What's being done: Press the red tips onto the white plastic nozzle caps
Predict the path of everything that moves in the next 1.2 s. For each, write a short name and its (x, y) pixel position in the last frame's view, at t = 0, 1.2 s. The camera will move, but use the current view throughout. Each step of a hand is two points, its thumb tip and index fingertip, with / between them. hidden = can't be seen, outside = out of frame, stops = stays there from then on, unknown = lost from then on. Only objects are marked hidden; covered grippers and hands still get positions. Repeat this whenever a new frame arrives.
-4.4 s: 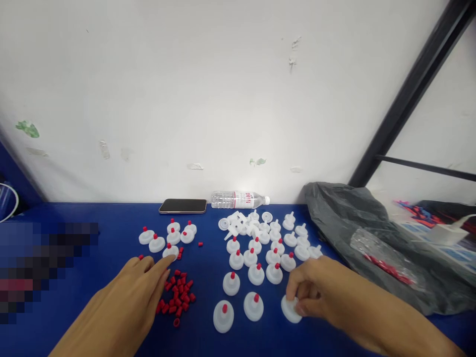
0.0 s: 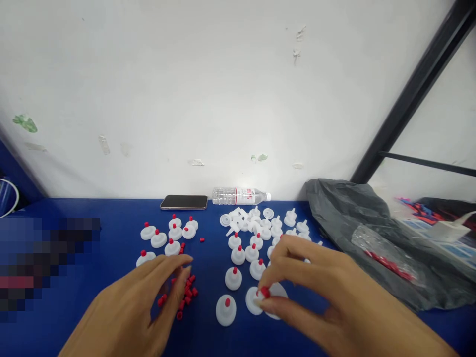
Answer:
small red tip: (266, 292) (287, 290)
right hand: (257, 302)/(256, 301) (337, 287)/(329, 282)

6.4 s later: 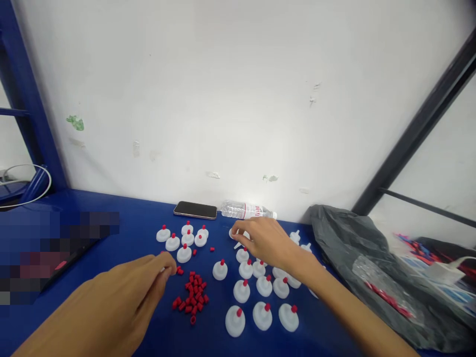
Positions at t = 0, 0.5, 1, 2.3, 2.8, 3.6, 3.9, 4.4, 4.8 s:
white plastic nozzle cap: hidden (241, 234) (194, 255) (190, 254) (202, 267) (230, 236) (221, 247) (218, 251) (218, 251)
white plastic nozzle cap: hidden hidden hidden hidden hidden (235, 251) (235, 251) (233, 250) (206, 258)
left hand: (163, 269)/(169, 271) (168, 264)/(176, 275) (197, 259)/(198, 248) (192, 257)/(192, 241) (211, 274)/(200, 247) (180, 257)/(190, 259) (181, 263)/(191, 264) (192, 259)/(198, 259) (204, 261)/(207, 240)
right hand: (233, 237)/(232, 238) (235, 239)/(236, 236) (195, 242)/(200, 240) (203, 262)/(206, 249) (211, 269)/(183, 242) (213, 224)/(216, 237) (213, 238)/(213, 245) (230, 241)/(230, 245) (205, 241)/(202, 243)

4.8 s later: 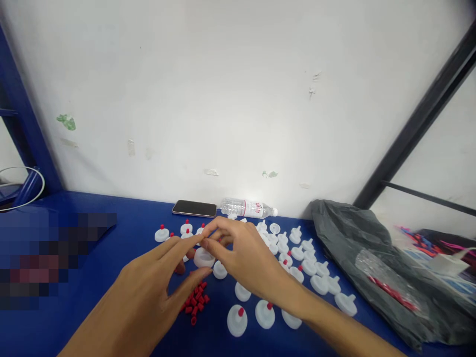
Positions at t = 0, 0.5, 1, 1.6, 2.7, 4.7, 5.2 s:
white plastic nozzle cap: (204, 258) (166, 247) (166, 246) (187, 246) (197, 252) stops
small red tip: (195, 251) (195, 251) hidden hidden (222, 251) (217, 256) (204, 259)
left hand: (203, 261)/(206, 239) (167, 250)/(171, 237) (165, 248)/(171, 238) (190, 252)/(185, 236) (191, 262)/(189, 239) unknown
right hand: (203, 240)/(199, 243) (206, 251)/(202, 252) (210, 256)/(202, 262) (211, 252)/(200, 231) (208, 275)/(198, 230) (217, 272)/(180, 262) (200, 283)/(185, 262)

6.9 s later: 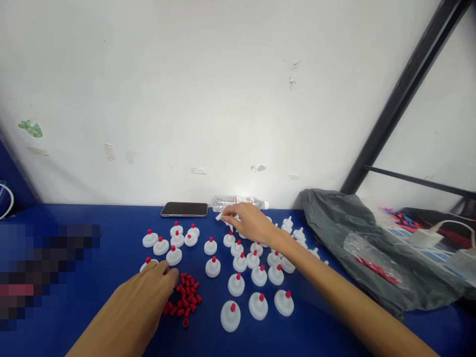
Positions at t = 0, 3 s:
white plastic nozzle cap: (222, 215) (212, 228)
left hand: (153, 287)/(171, 293) (172, 254)/(175, 241)
right hand: (222, 221)/(222, 223) (212, 224)/(211, 226)

